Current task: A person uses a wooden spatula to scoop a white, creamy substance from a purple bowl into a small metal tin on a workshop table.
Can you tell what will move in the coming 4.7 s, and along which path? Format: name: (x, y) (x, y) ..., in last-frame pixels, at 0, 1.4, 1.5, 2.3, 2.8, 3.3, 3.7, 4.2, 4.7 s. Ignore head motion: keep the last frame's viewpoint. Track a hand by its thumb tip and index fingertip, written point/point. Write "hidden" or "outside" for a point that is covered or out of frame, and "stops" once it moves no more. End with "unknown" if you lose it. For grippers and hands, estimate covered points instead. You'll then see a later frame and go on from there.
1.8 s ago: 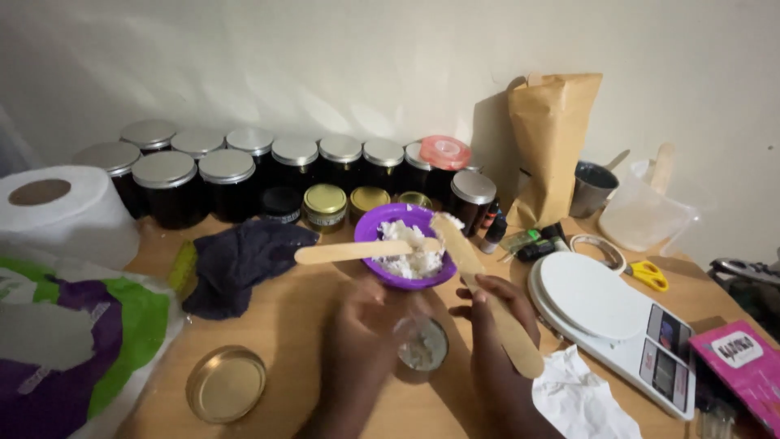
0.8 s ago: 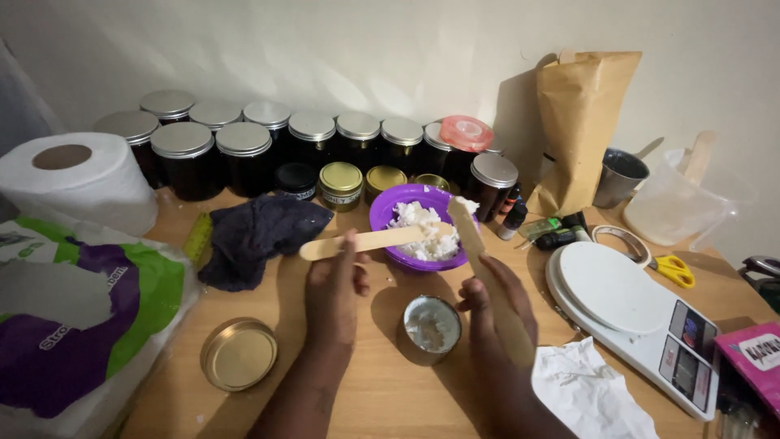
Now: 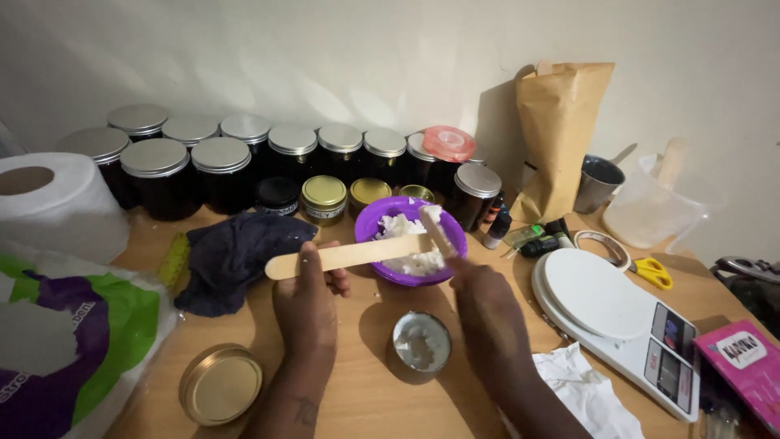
wooden spatula: (351, 255) (356, 252) (352, 252) (352, 247) (341, 251) (352, 254) (349, 258) (356, 254) (386, 266)
wooden spatula: (458, 271) (506, 258) (516, 258) (501, 262) (474, 286) (425, 311) (472, 303) (434, 300) (491, 251)
left hand: (309, 246)/(337, 243) (336, 246)/(356, 243) (329, 245)/(349, 240) (328, 244)/(349, 240) (325, 241)/(341, 243) (311, 240)/(334, 263) (297, 245)/(324, 267) (308, 242)/(332, 265) (355, 246)/(373, 276)
right hand: (459, 278)/(446, 263) (516, 236)/(482, 253) (523, 236)/(490, 252) (501, 232)/(469, 256) (471, 281)/(469, 263) (432, 331)/(413, 292) (458, 295)/(447, 265) (435, 319)/(418, 276) (510, 247)/(496, 238)

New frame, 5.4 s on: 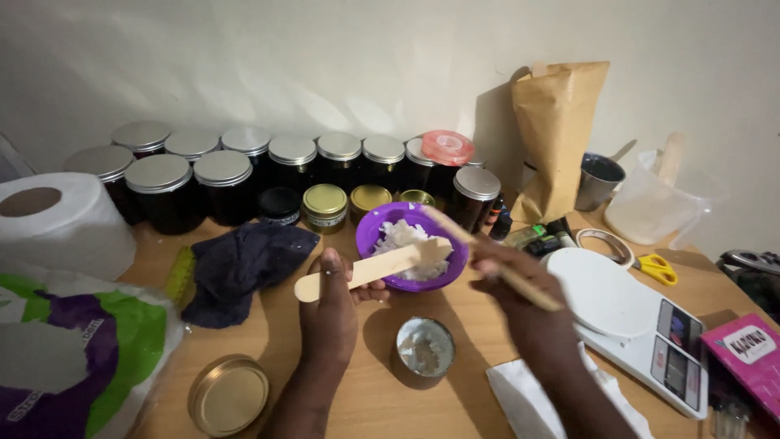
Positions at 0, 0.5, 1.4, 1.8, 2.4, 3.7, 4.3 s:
wooden spatula: (374, 267) (362, 261) (344, 253) (342, 262) (349, 271) (357, 249) (353, 251)
wooden spatula: (491, 256) (528, 279) (492, 268) (445, 305) (454, 302) (537, 268) (481, 325)
left hand: (330, 252)/(349, 278) (307, 250)/(334, 273) (325, 251)/(339, 243) (295, 252)/(308, 289) (310, 271)/(310, 303) (329, 247)/(348, 230) (416, 322)/(402, 300)
right hand: (482, 272)/(475, 252) (535, 257)/(501, 272) (489, 280)/(481, 259) (446, 312)/(433, 307) (456, 297)/(438, 292) (576, 256)/(586, 252) (501, 301)/(477, 291)

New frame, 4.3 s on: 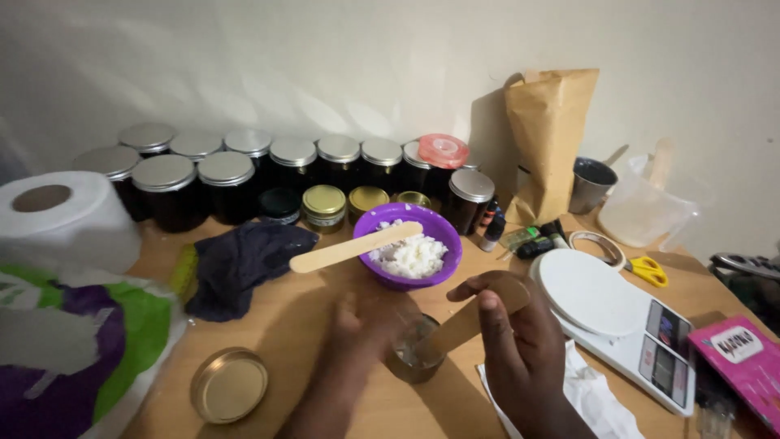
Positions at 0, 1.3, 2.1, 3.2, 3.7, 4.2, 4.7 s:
wooden spatula: (473, 317) (441, 339) (421, 350) (423, 334) (483, 312) (425, 332) (456, 308)
small metal tin: (416, 348) (418, 363) (421, 364) (420, 361) (429, 368) (425, 359) (425, 362)
left hand: (412, 317)/(399, 297) (429, 409)/(418, 357) (427, 411)/(418, 364) (433, 407)/(423, 357) (437, 408)/(429, 324) (441, 408)/(428, 350) (437, 410)/(429, 339)
right hand: (491, 294)/(469, 285) (452, 320)/(442, 339) (443, 327)/(431, 352) (453, 302)/(440, 334) (540, 234)/(510, 281) (465, 302)/(457, 337) (498, 239)/(470, 291)

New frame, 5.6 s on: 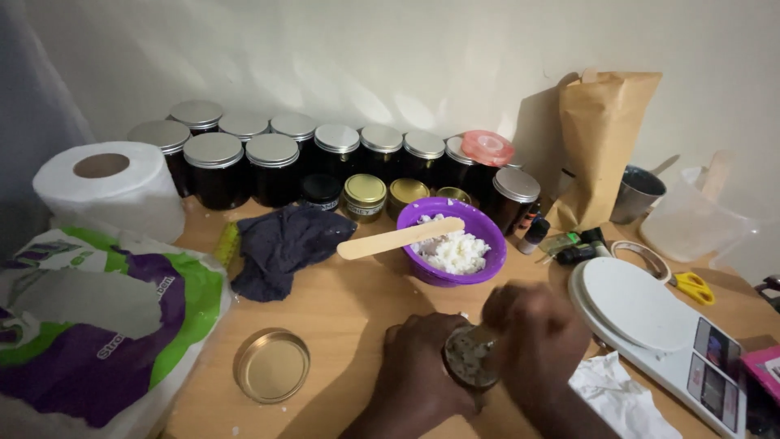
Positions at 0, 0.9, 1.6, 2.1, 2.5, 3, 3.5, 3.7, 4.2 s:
wooden spatula: (491, 329) hidden (514, 321) (490, 352) (529, 327) (528, 339) (503, 334) (522, 339) (475, 346)
left hand: (481, 412)/(469, 351) (479, 415)/(470, 353) (479, 414)/(469, 332) (478, 413)/(468, 337) (478, 419)/(475, 344) (478, 420)/(472, 332) (477, 418)/(468, 358) (478, 415)/(468, 357) (478, 416)/(469, 352)
right hand: (534, 295)/(502, 325) (537, 357)/(504, 374) (603, 298)/(571, 332) (523, 312)/(517, 344) (611, 302)/(588, 341) (570, 327)/(540, 350) (555, 335)/(528, 353) (548, 339)/(523, 353) (516, 313)/(504, 350)

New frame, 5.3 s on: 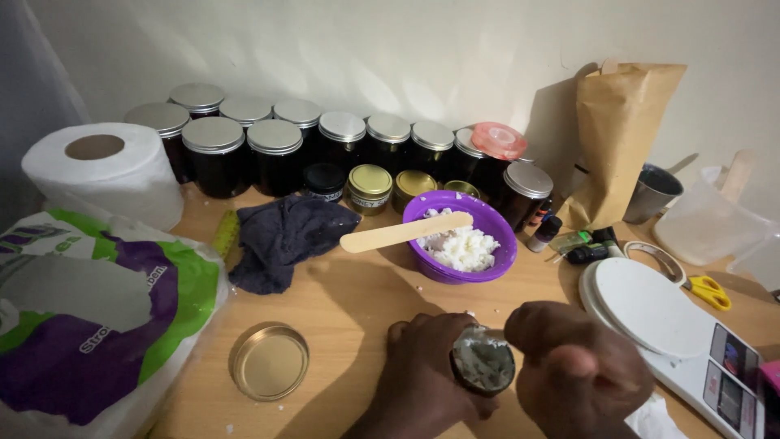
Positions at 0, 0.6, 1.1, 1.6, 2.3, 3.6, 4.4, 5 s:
wooden spatula: (502, 335) (533, 336) (494, 351) (553, 326) (524, 332) (556, 312) (530, 320) (517, 337)
left hand: (487, 419)/(479, 339) (490, 407)/(460, 291) (484, 416)/(478, 351) (494, 426)/(473, 307) (485, 423)/(479, 340) (490, 416)/(488, 326) (490, 420)/(484, 332) (499, 429)/(480, 337)
right hand: (580, 353)/(547, 361) (610, 311)/(585, 352) (529, 316)/(508, 344) (645, 287)/(612, 332) (603, 300)/(581, 342) (617, 232)/(589, 285) (575, 269)/(557, 316) (596, 322)/(557, 345)

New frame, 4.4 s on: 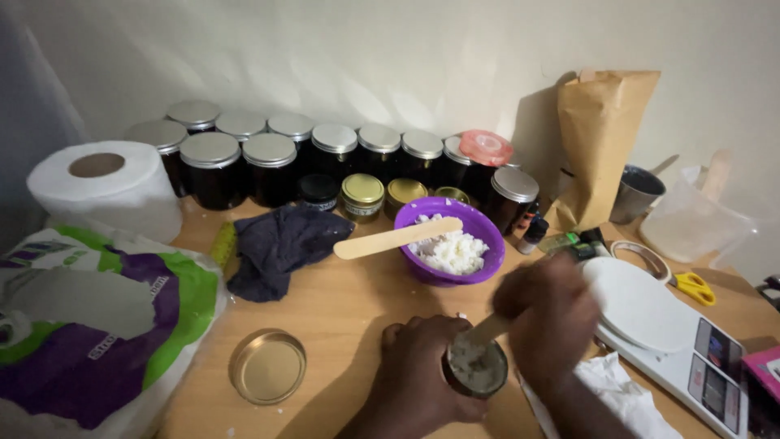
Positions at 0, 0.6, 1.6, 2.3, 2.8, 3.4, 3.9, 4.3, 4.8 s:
wooden spatula: (508, 316) (492, 331) (521, 304) (468, 328) (492, 294) (525, 282) (518, 300) (488, 321) (553, 273)
small metal tin: (474, 365) (475, 363) (471, 361) (471, 374) (462, 349) (441, 328) (430, 321) (410, 305) (429, 257)
left hand: (477, 415)/(470, 331) (486, 423)/(466, 336) (479, 414)/(470, 341) (491, 426)/(477, 383) (474, 388)/(462, 333) (455, 356)/(447, 302) (440, 346)/(434, 293) (401, 331)/(397, 271) (442, 293)/(429, 214)
right hand: (547, 266)/(533, 311) (558, 313)/(530, 338) (555, 237)/(524, 289) (515, 229)/(513, 284) (551, 235)/(537, 281) (600, 224)/(553, 268) (592, 239)/(552, 282) (550, 294)/(527, 302) (604, 239)/(543, 259)

